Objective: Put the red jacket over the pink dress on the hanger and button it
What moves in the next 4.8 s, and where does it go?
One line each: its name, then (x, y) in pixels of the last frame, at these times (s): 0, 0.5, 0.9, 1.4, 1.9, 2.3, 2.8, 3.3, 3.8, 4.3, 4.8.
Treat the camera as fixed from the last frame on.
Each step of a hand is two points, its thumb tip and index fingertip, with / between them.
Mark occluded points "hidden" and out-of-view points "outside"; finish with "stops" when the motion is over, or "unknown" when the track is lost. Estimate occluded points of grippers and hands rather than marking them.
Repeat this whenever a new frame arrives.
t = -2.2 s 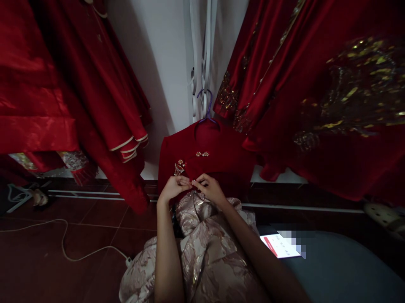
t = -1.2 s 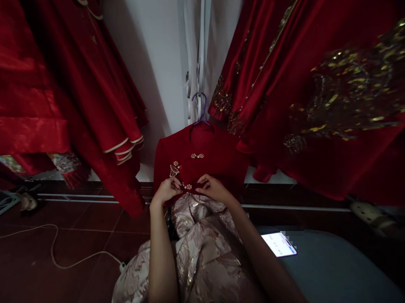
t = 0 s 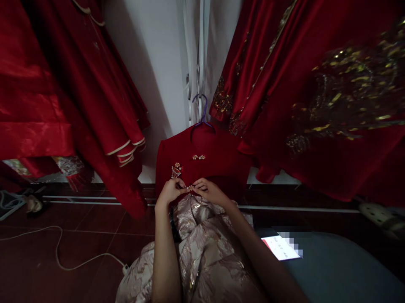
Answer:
red jacket with gold clasps: (201, 160) (201, 159) (201, 159) (202, 160) (202, 163) (201, 164) (200, 165) (202, 166) stops
left hand: (190, 191)/(185, 188) (190, 191)/(185, 189) (189, 192)/(185, 190) (193, 189)/(189, 188) (180, 171)/(185, 169) (181, 174)/(184, 170) (183, 171)/(182, 175) (202, 160)/(199, 157) stops
right hand: (194, 191)/(194, 186) (194, 191)/(195, 187) (194, 190)/(193, 187) (194, 191)/(195, 188) (205, 194)/(203, 193) (203, 197)/(201, 195) (205, 197)/(202, 197) (210, 199)/(207, 198) (210, 155)/(210, 153) (210, 148)/(210, 138) (205, 140)/(206, 135)

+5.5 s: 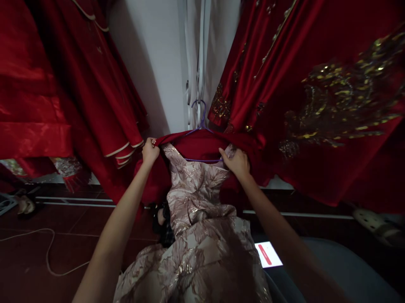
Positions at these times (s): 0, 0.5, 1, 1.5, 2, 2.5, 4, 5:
red jacket with gold clasps: (199, 147) (195, 160) (164, 207) (162, 202) stops
left hand: (156, 148)/(156, 141) (158, 171)/(157, 174) (165, 208)/(161, 203) (167, 152)/(167, 154) (164, 149)/(167, 145) (157, 158)/(153, 162) (208, 169)/(207, 170) (155, 158)/(158, 157)
right hand: (221, 151)/(233, 152) (241, 152)/(240, 158) (238, 145)/(236, 146) (239, 142)/(237, 143) (247, 147)/(245, 149) (249, 158)/(247, 160) (237, 143)/(236, 144) (236, 142)/(238, 145)

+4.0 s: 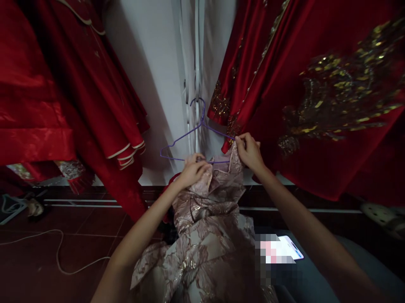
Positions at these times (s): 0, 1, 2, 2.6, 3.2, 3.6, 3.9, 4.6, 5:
red jacket with gold clasps: (172, 183) (172, 183) hidden (164, 202) (159, 196) (154, 180) (167, 172) (160, 165) (181, 148)
pink brocade dress: (204, 234) (202, 231) (201, 226) (201, 226) (203, 227) (200, 227) (201, 228) (202, 233) (202, 233)
left hand: (208, 167)/(207, 167) (156, 157)/(159, 156) unknown
right hand: (237, 139)/(236, 141) (235, 138)/(238, 141) (232, 140)/(236, 143) (232, 140)/(236, 143) (232, 140)/(236, 143) (233, 139)/(237, 143) (232, 144)/(236, 148) (195, 154)/(188, 157) (201, 146)/(201, 137)

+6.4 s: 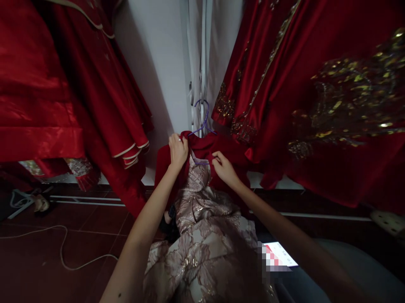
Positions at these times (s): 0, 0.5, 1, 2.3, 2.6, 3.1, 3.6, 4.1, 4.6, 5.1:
red jacket with gold clasps: (209, 149) (206, 155) (204, 158) (204, 158) (205, 158) (205, 158) (205, 162) (207, 158) (207, 166) (205, 166)
left hand: (184, 139)/(182, 138) (201, 172)/(202, 166) (198, 173)/(198, 170) (203, 176)/(205, 173) (203, 176)/(205, 173) (203, 175)/(205, 174) (200, 173)/(198, 170) (208, 177)/(204, 171) (213, 182)/(213, 186) (191, 176)/(190, 176)
right hand: (211, 163)/(211, 161) (206, 166)/(207, 162) (206, 176)/(207, 167) (208, 175)/(208, 167) (207, 174)/(207, 166) (207, 174)/(205, 165) (215, 185)/(218, 179) (234, 170)/(232, 174) (225, 178)/(222, 174) (213, 189)/(213, 174)

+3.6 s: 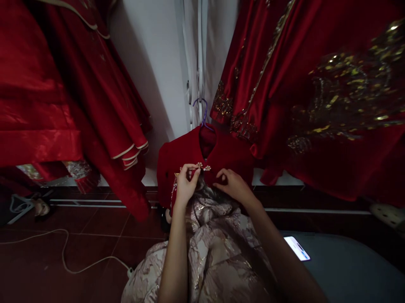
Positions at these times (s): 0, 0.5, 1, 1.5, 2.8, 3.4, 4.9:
left hand: (200, 172)/(198, 169) (208, 176)/(204, 170) (213, 180)/(213, 185) (191, 176)/(190, 175) (192, 181)/(190, 178) (183, 176)/(180, 172) (183, 176)/(182, 172)
right hand: (215, 184)/(218, 177) (234, 168)/(232, 173) (226, 176)/(222, 172) (213, 188)/(213, 172) (200, 186)/(205, 183) (193, 178)/(195, 175) (188, 172)/(188, 171)

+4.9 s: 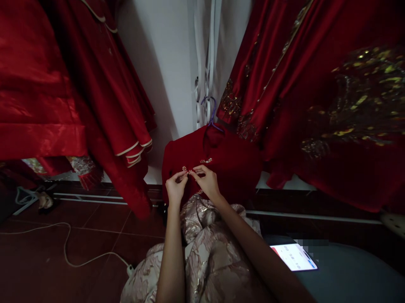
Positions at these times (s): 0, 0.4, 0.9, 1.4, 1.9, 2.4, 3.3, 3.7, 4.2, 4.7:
left hand: (188, 176)/(187, 172) (188, 176)/(188, 172) (188, 178)/(186, 173) (183, 194)/(182, 184) (183, 196)/(183, 191) (176, 190)/(174, 188) (193, 200)/(193, 197) (193, 193)/(193, 192) (193, 198)/(194, 193) (196, 197)/(194, 192)
right hand: (193, 172)/(193, 171) (193, 172)/(193, 171) (193, 173)/(192, 170) (206, 193)/(204, 193) (201, 197)/(203, 195) (205, 194)/(208, 192) (204, 194)/(208, 192) (202, 194)/(204, 190) (200, 193)/(195, 189) (200, 193)/(194, 186)

